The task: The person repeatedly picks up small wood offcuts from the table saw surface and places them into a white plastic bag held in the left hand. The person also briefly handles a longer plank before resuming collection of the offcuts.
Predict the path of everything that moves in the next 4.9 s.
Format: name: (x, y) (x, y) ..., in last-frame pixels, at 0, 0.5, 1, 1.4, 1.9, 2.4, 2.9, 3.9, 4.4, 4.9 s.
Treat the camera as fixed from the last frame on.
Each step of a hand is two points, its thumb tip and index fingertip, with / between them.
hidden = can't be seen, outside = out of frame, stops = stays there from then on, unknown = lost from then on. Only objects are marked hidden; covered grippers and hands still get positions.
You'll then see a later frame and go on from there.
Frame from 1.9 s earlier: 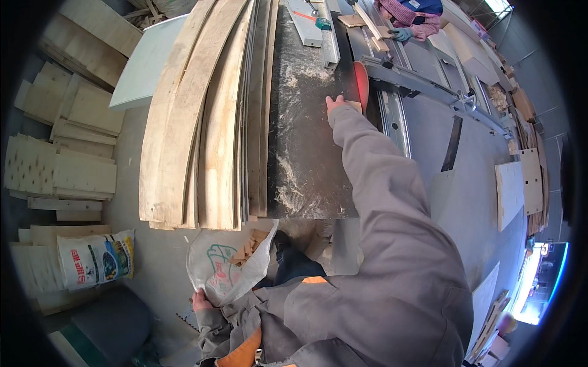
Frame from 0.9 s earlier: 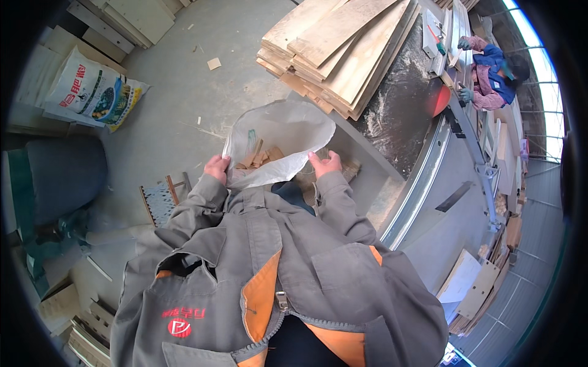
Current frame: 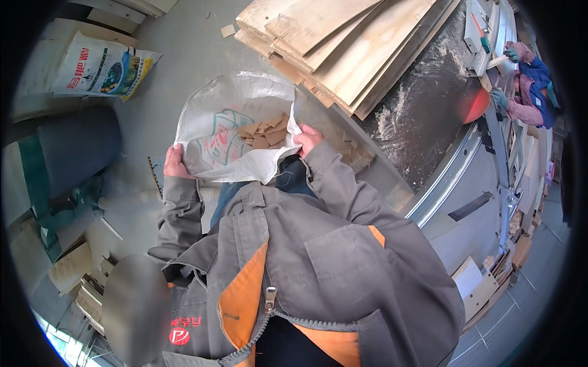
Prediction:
white woven plastic bag: (237, 128) (239, 95) (238, 90) (220, 78) (231, 94) (245, 106) (271, 108) (268, 130) (276, 134) (286, 129)
small plywood offcut: hidden hidden (470, 91) (470, 91) (470, 91) (470, 91) (470, 91) (477, 104) (468, 93) (351, 153)
left hand: (178, 145)/(186, 140) (193, 50)/(198, 50) (191, 40)/(196, 41) (149, 60)/(156, 57) (181, 120)/(186, 119) (203, 133)/(207, 127) (213, 124)/(217, 118) (217, 129)/(227, 128) (225, 128)/(232, 126) (232, 122)/(239, 122)
right hand: (297, 140)/(289, 126) (287, 180)/(282, 168) (288, 164)/(292, 155) (315, 119)/(319, 109) (306, 101)/(311, 91) (299, 132)/(303, 113) (270, 154)/(267, 144) (453, 96)/(460, 83) (448, 93)/(452, 75) (356, 162)/(395, 142)

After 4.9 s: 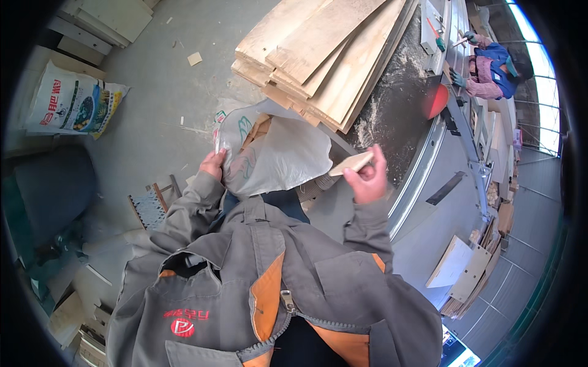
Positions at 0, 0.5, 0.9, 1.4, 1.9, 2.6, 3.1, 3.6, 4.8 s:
white woven plastic bag: (273, 151) (259, 159) (249, 155) (254, 155) (253, 152) (263, 145) (269, 143) (267, 154) (279, 146)
small plywood offcut: hidden hidden hidden hidden (456, 109) (456, 109) (456, 109) (456, 109) (350, 150)
left hand: (221, 150)/(227, 150) (203, 156)/(211, 154) (197, 157)/(207, 152) (206, 149)/(217, 145) (207, 141)/(223, 138) (206, 148)/(216, 142) (215, 137)/(225, 132) (225, 140)/(235, 138) (236, 141)/(243, 142)
right hand: (349, 171)/(376, 148) (284, 189)/(296, 177) (281, 193)/(285, 186) (269, 200)/(272, 180) (260, 191)/(261, 186) (295, 169)/(298, 165) (316, 165)/(318, 155) (412, 114)/(418, 93) (355, 152)/(371, 134)

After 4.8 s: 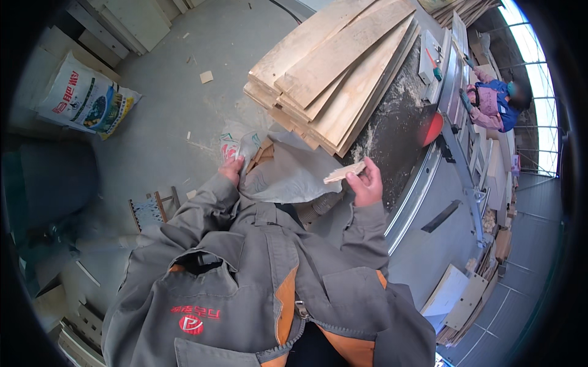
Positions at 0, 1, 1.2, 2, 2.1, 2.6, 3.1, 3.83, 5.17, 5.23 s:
white woven plastic bag: (280, 167) (275, 165) (281, 166) (292, 170) (289, 170) (316, 197) stops
bundle of long plywood planks: hidden hidden hidden (462, 97) (462, 97) (462, 97) (462, 97) (462, 97) (420, 36) (427, 39)
left hand: (241, 157)/(247, 159) (225, 157)/(232, 156) (223, 153)/(228, 154) (226, 152)/(238, 152) (224, 156)/(232, 155) (206, 104)/(197, 96) (256, 70)/(248, 69) (268, 72)/(265, 77) (282, 98)/(288, 115) (284, 95)/(290, 111)
right hand: (350, 175)/(365, 158) (291, 206)/(297, 191) (303, 202)/(311, 188) (313, 204)/(321, 195) (319, 193)/(328, 187) (348, 167)/(343, 164) (331, 117)/(341, 108) (324, 102)/(334, 108) (327, 115)/(326, 117) (326, 115)/(325, 117)

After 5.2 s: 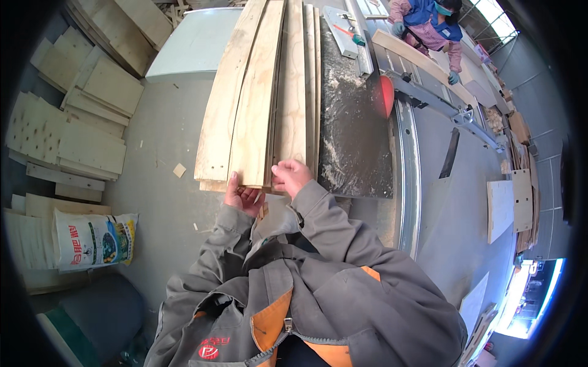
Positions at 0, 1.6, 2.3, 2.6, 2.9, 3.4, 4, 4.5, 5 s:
bundle of long plywood planks: (255, 96) (452, 110) (420, 149) (435, 140) (430, 152) (449, 172) (472, 198) (470, 204) (463, 198)
left hand: (232, 174)/(248, 179) (327, 157)/(340, 160) (338, 166)/(343, 166) (350, 164)/(354, 163) (351, 171)/(356, 170) (378, 185)/(379, 184) (419, 211)/(416, 211) (428, 222)/(424, 223) (428, 217)/(424, 217)
right hand: (275, 166)/(277, 165) (381, 250)/(382, 214) (361, 259)/(376, 226) (365, 261)/(381, 228) (364, 268)/(379, 236) (375, 278)/(389, 250) (387, 290)/(398, 272) (386, 294)/(396, 280) (392, 288)/(399, 271)

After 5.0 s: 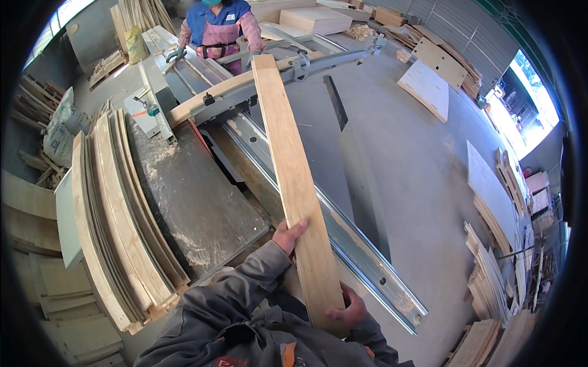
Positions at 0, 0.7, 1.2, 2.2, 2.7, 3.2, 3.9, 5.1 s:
bundle of long plywood planks: (296, 188) (296, 167) (260, 117) (158, 96) stops
left hand: (305, 221)/(309, 219) (299, 179)/(301, 183) (240, 244)/(248, 233) (173, 336)/(174, 324) (173, 352)/(169, 341) (180, 355)/(175, 346) (186, 353)/(181, 344) (182, 355)/(176, 347)
right hand: (330, 313)/(337, 282) (328, 271)/(331, 245) (295, 174)/(298, 168) (295, 260)/(300, 245) (272, 302)/(271, 287) (269, 303)/(267, 289) (275, 300)/(275, 286) (276, 302)/(275, 289)

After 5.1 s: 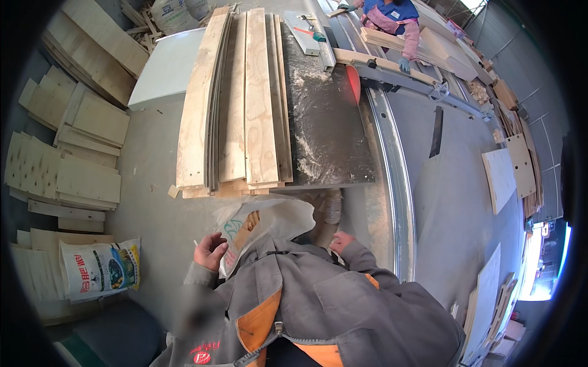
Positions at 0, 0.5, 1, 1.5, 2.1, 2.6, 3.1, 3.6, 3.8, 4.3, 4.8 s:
right hand: (330, 247)/(334, 236) (330, 248)/(333, 237) (328, 248)/(332, 238) (326, 247)/(331, 237) (325, 246)/(329, 237) (325, 246)/(329, 236) (325, 246)/(329, 236) (326, 246)/(330, 236) (327, 246)/(331, 237) (327, 245)/(331, 236) (331, 231)/(335, 222)

